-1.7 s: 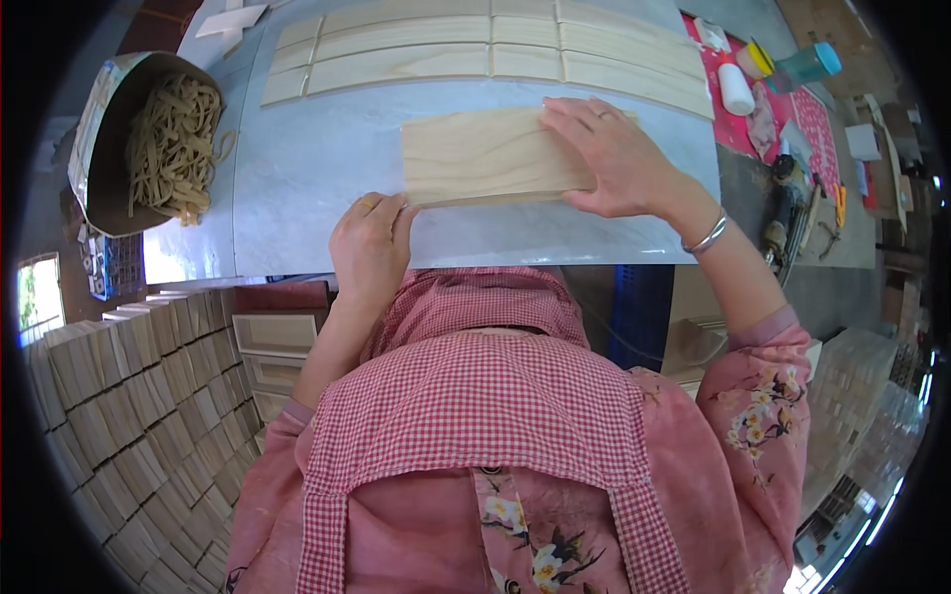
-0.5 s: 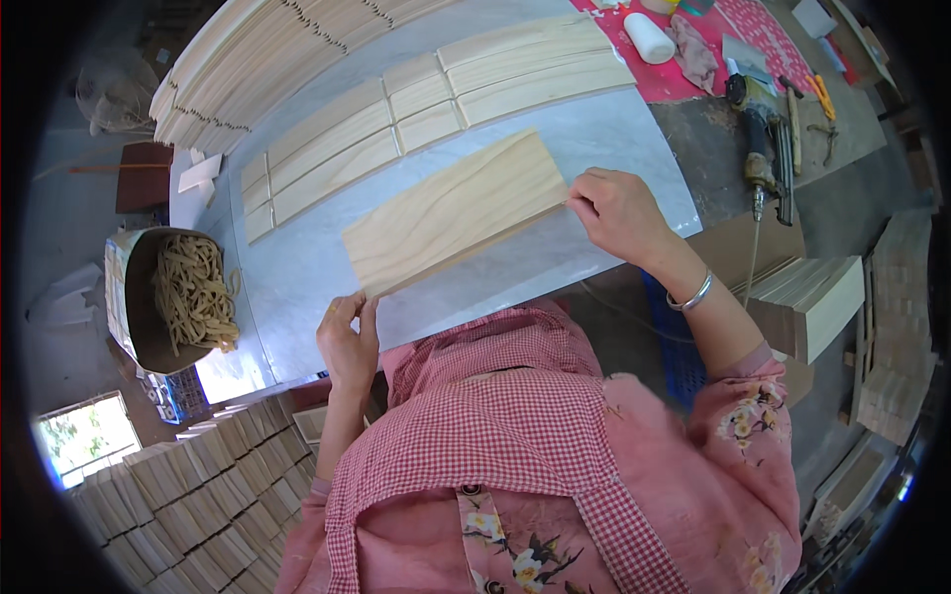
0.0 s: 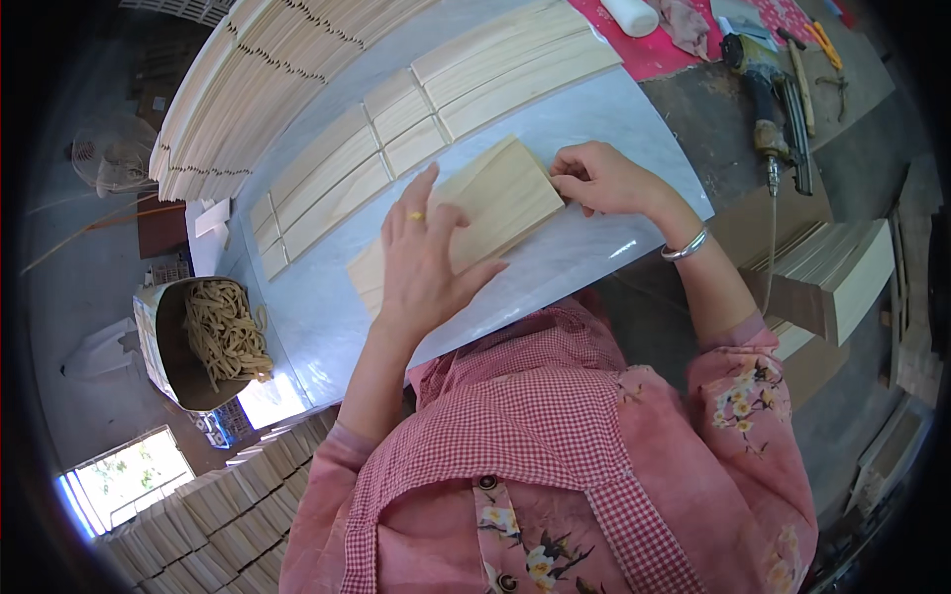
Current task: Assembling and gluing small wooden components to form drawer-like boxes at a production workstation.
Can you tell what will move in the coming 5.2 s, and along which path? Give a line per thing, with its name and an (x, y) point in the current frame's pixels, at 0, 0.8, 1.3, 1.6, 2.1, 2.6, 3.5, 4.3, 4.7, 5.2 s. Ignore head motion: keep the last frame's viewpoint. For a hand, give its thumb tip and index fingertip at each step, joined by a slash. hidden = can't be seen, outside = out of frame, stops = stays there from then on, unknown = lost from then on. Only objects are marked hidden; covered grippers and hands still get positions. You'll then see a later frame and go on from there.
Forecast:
left hand: (487, 256)/(457, 222) (506, 252)/(474, 218) (506, 257)/(473, 225) (508, 253)/(475, 222) (369, 268)/(344, 252) (358, 294)/(363, 294) (460, 258)/(429, 216) (522, 232)/(495, 198) stops
right hand: (563, 184)/(565, 189) (535, 159)/(537, 163) (524, 151)/(527, 152) (525, 159)/(529, 159) (523, 155)/(530, 156) (522, 153)/(529, 154) (582, 201)/(580, 200) (569, 213)/(575, 215) (532, 169)/(524, 157) (574, 201)/(570, 191)

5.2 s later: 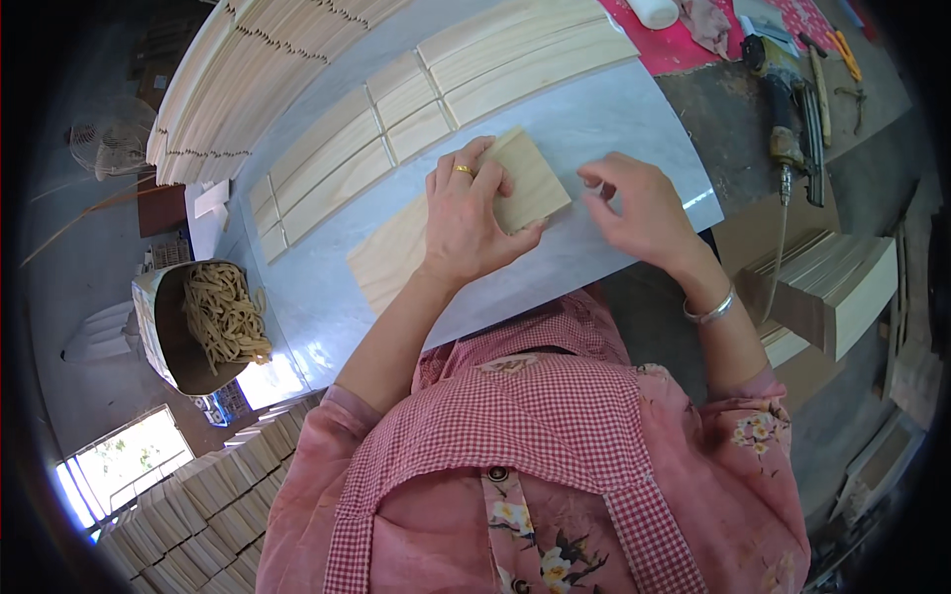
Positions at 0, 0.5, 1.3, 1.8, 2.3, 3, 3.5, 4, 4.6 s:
wooden box with flat base panel: (461, 217) (460, 222) (463, 229) (473, 224) (477, 226) (474, 225) (478, 228) (470, 229) (462, 206)
yellow pneumatic nail gun: (779, 94) (779, 94) (791, 94) (653, 219) (648, 221) (616, 166) (574, 110) (572, 105) (598, 200)
left hand: (530, 228)/(501, 197) (541, 225)/(510, 197) (556, 207)/(522, 178) (557, 204)/(530, 167) (557, 204)/(531, 167) (560, 207)/(531, 170) (560, 209)/(524, 166) (552, 225)/(509, 165) (447, 261)/(407, 200)
right hand: (583, 198)/(579, 187) (590, 207)/(590, 208) (791, 121)/(800, 126) (660, 251)/(673, 235) (646, 252)/(664, 249) (624, 207)/(648, 218) (592, 147)/(623, 154) (591, 145)/(623, 150) (611, 237)/(637, 237)

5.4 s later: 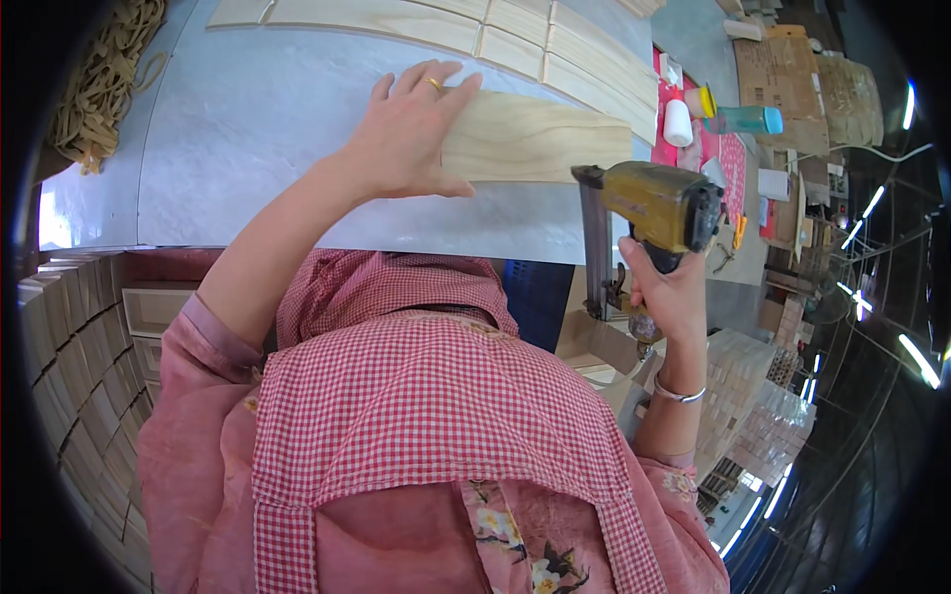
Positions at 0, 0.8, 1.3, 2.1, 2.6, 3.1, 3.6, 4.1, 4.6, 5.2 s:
wooden box with flat base panel: (520, 140) (513, 134) (509, 134) (489, 121) (486, 127) (490, 124) (520, 126) (540, 137) (538, 141) (526, 129)
yellow pneumatic nail gun: (651, 220) (539, 217) (543, 220) (516, 155) (517, 89) (524, 67) (632, 97) (643, 110) (636, 108) (704, 167)
left hand: (445, 159)/(471, 80) (446, 177)/(480, 85) (446, 179)/(477, 80) (451, 176)/(462, 70) (454, 149)/(409, 78) (453, 150)/(416, 82) (493, 163)/(489, 104) (528, 182)/(538, 129) (527, 183)/(536, 132) (509, 169)/(512, 111)
right hand: (623, 246)/(629, 250) (536, 259)/(549, 243) (532, 259)/(547, 247) (528, 211)/(542, 200) (550, 160)/(567, 146) (553, 134)/(571, 124) (635, 147)/(646, 152) (630, 159)/(637, 164) (623, 157)/(628, 161) (679, 196)/(687, 187)

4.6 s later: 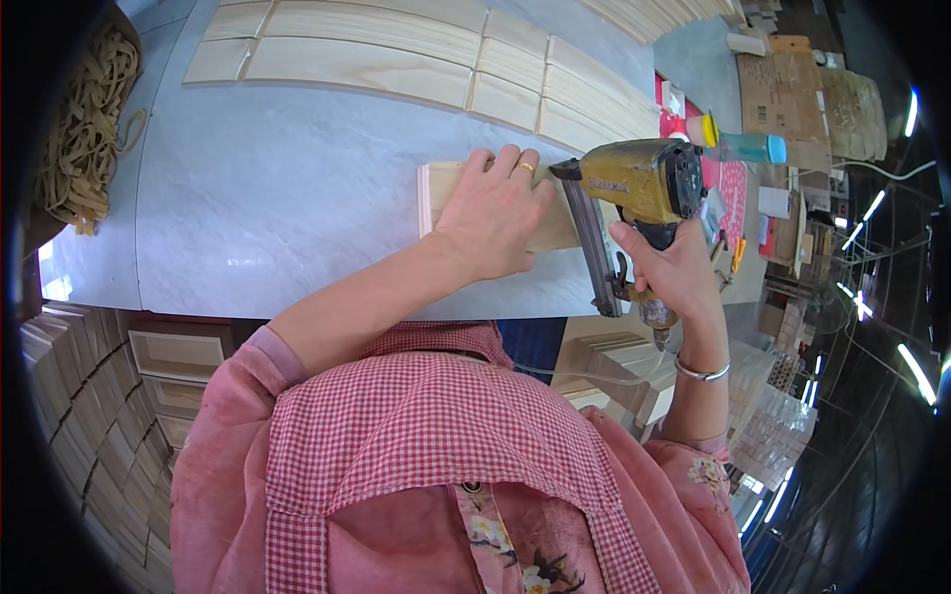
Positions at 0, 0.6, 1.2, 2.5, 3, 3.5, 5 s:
wooden box with flat base panel: (532, 208) (518, 209) (202, 244) (204, 450) (197, 438) (207, 456) hidden
yellow pneumatic nail gun: (635, 196) (700, 231) (660, 231) hidden hidden (666, 245) (666, 245)
three-section folding wooden strip: (501, 99) (501, 99) (501, 99) (501, 99) (501, 99) (501, 103) (524, 127)
left hand: (521, 243)/(531, 190) (502, 236)/(506, 174) (203, 269)/(202, 257) (254, 440)/(241, 436) (248, 435)/(245, 431) (215, 418)/(186, 402) (322, 109)/(319, 109)
right hand: (619, 227)/(624, 226) (675, 249)/(684, 237) (661, 237)/(678, 224) (633, 173)/(644, 160) (616, 178)/(626, 162) (599, 156)/(602, 129) (513, 196)/(516, 164)

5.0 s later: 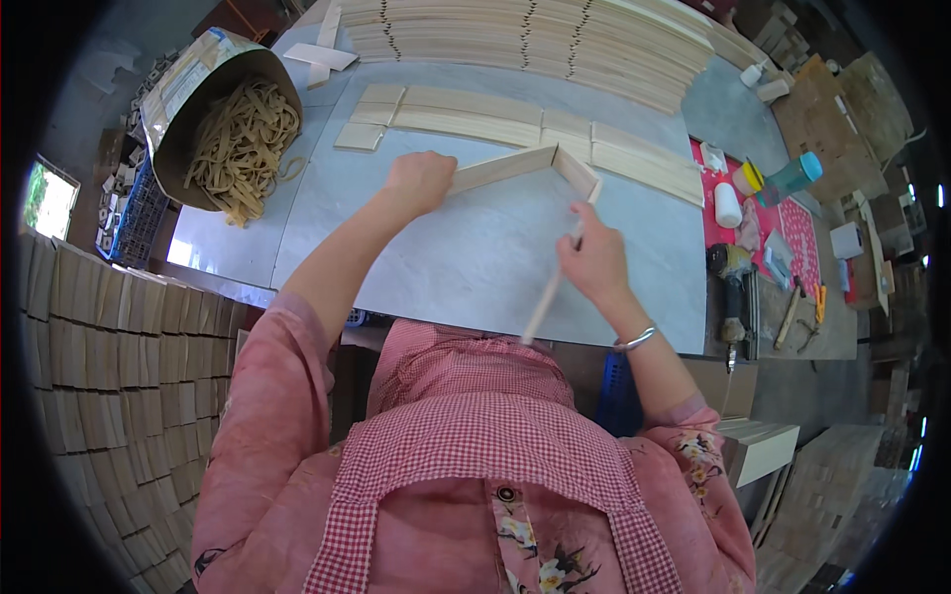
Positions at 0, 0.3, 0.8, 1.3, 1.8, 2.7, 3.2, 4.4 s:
three-section folding wooden strip: (569, 178) (534, 226) (478, 220) (465, 216) (455, 223) (472, 225) (467, 226) (400, 209)
small wooden end piece: (358, 137) (358, 137) (358, 137) (362, 180) (396, 214) (421, 209) (417, 218) (418, 219)
left hand: (434, 180)/(432, 181) (463, 191)/(462, 189) (403, 144)/(408, 132) (358, 187)/(357, 166) (409, 220)/(408, 201) (447, 206)/(434, 199) (434, 237)/(427, 192) (436, 262)/(440, 195)
right hand: (574, 239)/(574, 214) (540, 270)/(539, 251) (541, 281)/(553, 239) (539, 282)/(553, 235) (535, 273)/(550, 221) (534, 270)/(550, 221) (536, 269)/(552, 225) (525, 237)/(536, 211)

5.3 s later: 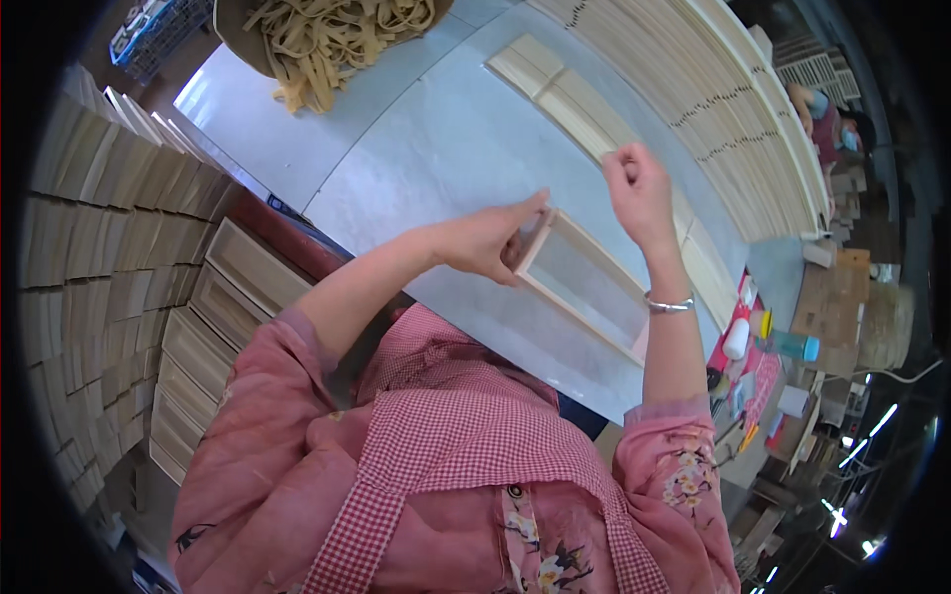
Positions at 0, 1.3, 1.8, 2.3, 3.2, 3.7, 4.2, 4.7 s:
three-section folding wooden strip: (588, 287) (570, 274) (577, 274) (578, 273) (593, 267) (581, 272) (548, 291) (544, 295)
small wooden end piece: (532, 242) (507, 231) (513, 228) (515, 228) (518, 221) (517, 232) (474, 237) (474, 242)
left hand: (513, 284)/(553, 212) (496, 277)/(531, 204) (499, 260)/(526, 214) (497, 250)/(502, 245) (544, 196)/(519, 225) (547, 195)/(523, 229) (459, 281)/(476, 244) (426, 251)/(422, 239)
right hand: (604, 169)/(609, 177) (658, 357)/(677, 329) (638, 354)/(657, 332) (639, 353)/(650, 333) (704, 348)/(672, 344) (705, 323)/(662, 341) (647, 361)/(649, 349) (726, 333)/(737, 341)

